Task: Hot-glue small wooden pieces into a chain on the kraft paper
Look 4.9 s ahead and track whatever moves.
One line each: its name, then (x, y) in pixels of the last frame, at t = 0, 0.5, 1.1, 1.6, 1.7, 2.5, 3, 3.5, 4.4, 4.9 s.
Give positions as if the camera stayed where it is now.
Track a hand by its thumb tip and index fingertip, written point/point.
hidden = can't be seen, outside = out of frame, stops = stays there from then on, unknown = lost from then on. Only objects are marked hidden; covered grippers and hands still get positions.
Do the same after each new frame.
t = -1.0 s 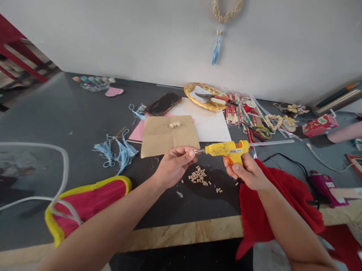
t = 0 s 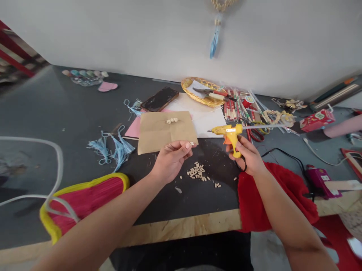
small cluster of glued wooden pieces: (192, 144) (195, 147) (200, 152) (210, 166) (210, 166) (209, 173) (211, 173) stops
tiny wooden piece: hidden hidden (207, 179) (212, 168) (212, 168) (211, 173) hidden hidden hidden hidden
left hand: (192, 145)/(191, 149) (196, 148)/(195, 151) (202, 154)/(202, 153) (211, 167)/(211, 169) (212, 169)/(212, 170) (213, 173)/(210, 177) (213, 174)/(212, 177) (213, 173)/(212, 175) (213, 170)/(213, 172) (214, 171)/(211, 174)
right hand: (235, 142)/(230, 138) (235, 141)/(239, 132) (208, 177)/(211, 179) (214, 169)/(213, 170) (213, 170)/(213, 171) (213, 176)/(207, 170) (212, 175)/(209, 172) (214, 173)/(210, 171) (214, 171)/(214, 172) (212, 174)/(213, 170)

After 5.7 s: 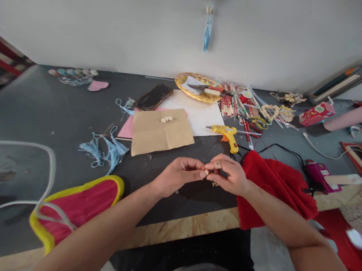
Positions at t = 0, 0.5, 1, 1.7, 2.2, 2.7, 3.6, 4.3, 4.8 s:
yellow hot glue gun: (227, 132) (227, 132) (227, 132) (227, 132) (227, 132) (227, 132) (227, 133) (243, 133) (227, 153)
small cluster of glued wooden pieces: (207, 172) (206, 172) (206, 171) (207, 171) (206, 168) (205, 167) (198, 155) (192, 151) (187, 145)
left hand: (209, 173)/(207, 177) (208, 174)/(207, 175) (207, 172)/(205, 177) (209, 173)/(207, 175) (208, 171)/(208, 172) (209, 171)/(208, 171) (198, 157)/(199, 158) (192, 153)/(193, 154) (186, 147)/(189, 150)
right hand: (207, 177)/(205, 169) (208, 173)/(205, 170) (209, 173)/(205, 169) (209, 174)/(205, 170) (207, 172)/(204, 167) (208, 170)/(204, 167) (229, 141)/(232, 138) (238, 146)/(235, 136) (228, 167)/(220, 167)

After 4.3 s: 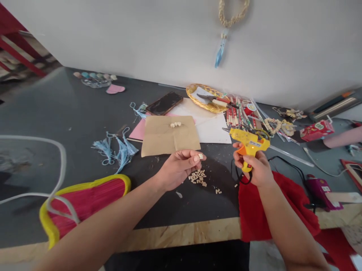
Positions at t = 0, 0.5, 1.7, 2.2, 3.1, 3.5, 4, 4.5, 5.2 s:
yellow hot glue gun: (249, 143) (234, 161) (232, 161) (232, 160) (238, 144) (238, 140) (232, 134) stops
small cluster of glued wooden pieces: (201, 156) (196, 151) (198, 152) (197, 151) (197, 150) (197, 150) (199, 151) (200, 153) (211, 170)
tiny wooden piece: (236, 186) (236, 186) (236, 186) (236, 186) (236, 186) (236, 186) (236, 186) (235, 184) (214, 173)
left hand: (201, 158)/(201, 160) (196, 153)/(198, 155) (198, 153)/(198, 156) (197, 152)/(197, 156) (197, 152)/(195, 156) (198, 153)/(196, 158) (199, 153)/(198, 155) (200, 155)/(200, 156) (211, 172)/(211, 174)
right hand: (243, 155)/(240, 146) (234, 175)/(225, 174) (229, 173)/(228, 179) (229, 173)/(227, 177) (237, 149)/(236, 152) (236, 146)/(237, 147) (243, 148)/(243, 143) (237, 183)/(239, 186) (215, 175)/(215, 175)

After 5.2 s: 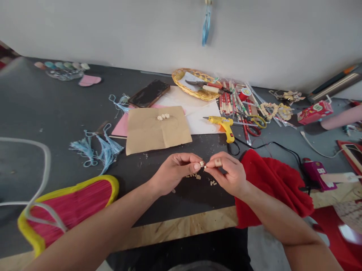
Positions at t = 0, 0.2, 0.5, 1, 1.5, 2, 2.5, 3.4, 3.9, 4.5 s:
small cluster of glued wooden pieces: (201, 163) (202, 164) (203, 165) (203, 168) (205, 176) (205, 178) (205, 174) stops
left hand: (201, 166)/(202, 167) (203, 168)/(203, 169) (204, 168)/(204, 170) (204, 169)/(203, 172) (206, 178)/(203, 181) (208, 179)/(204, 183) (206, 173)/(205, 179) (207, 177)/(208, 177) (207, 178)/(208, 177) (207, 179)/(205, 175)
right hand: (206, 168)/(206, 169) (205, 168)/(206, 169) (205, 169)/(205, 171) (206, 175)/(206, 164) (205, 182)/(202, 174) (205, 182)/(203, 178) (207, 177)/(203, 171) (206, 176)/(203, 170) (208, 179)/(206, 171) (208, 178)/(208, 178)

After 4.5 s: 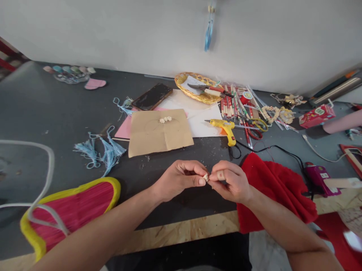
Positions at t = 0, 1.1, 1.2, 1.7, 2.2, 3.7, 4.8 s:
left hand: (209, 183)/(207, 179) (209, 184)/(206, 183) (208, 181)/(206, 181) (207, 175)/(207, 177) stops
right hand: (210, 181)/(210, 182) (210, 183)/(207, 176) (210, 182)/(206, 175) (211, 178)/(213, 179) (210, 178)/(212, 180) (209, 180)/(205, 173) (211, 178)/(206, 174)

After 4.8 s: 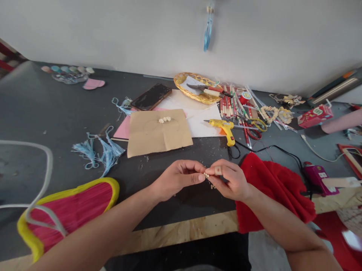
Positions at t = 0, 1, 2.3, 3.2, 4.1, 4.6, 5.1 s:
small cluster of glued wooden pieces: (206, 175) (207, 179) (206, 178) (202, 167) (202, 167) (204, 171) (205, 170)
left hand: (207, 177)/(208, 176) (209, 179)/(209, 182) (208, 183)/(208, 179) (203, 170)/(204, 170) (202, 172)/(202, 170) (204, 176)/(205, 172) (207, 177)/(206, 175)
right hand: (210, 178)/(205, 174) (209, 183)/(205, 177) (207, 183)/(206, 178) (239, 146)/(236, 150) (228, 153)/(229, 162) (206, 179)/(206, 173) (208, 174)/(207, 175)

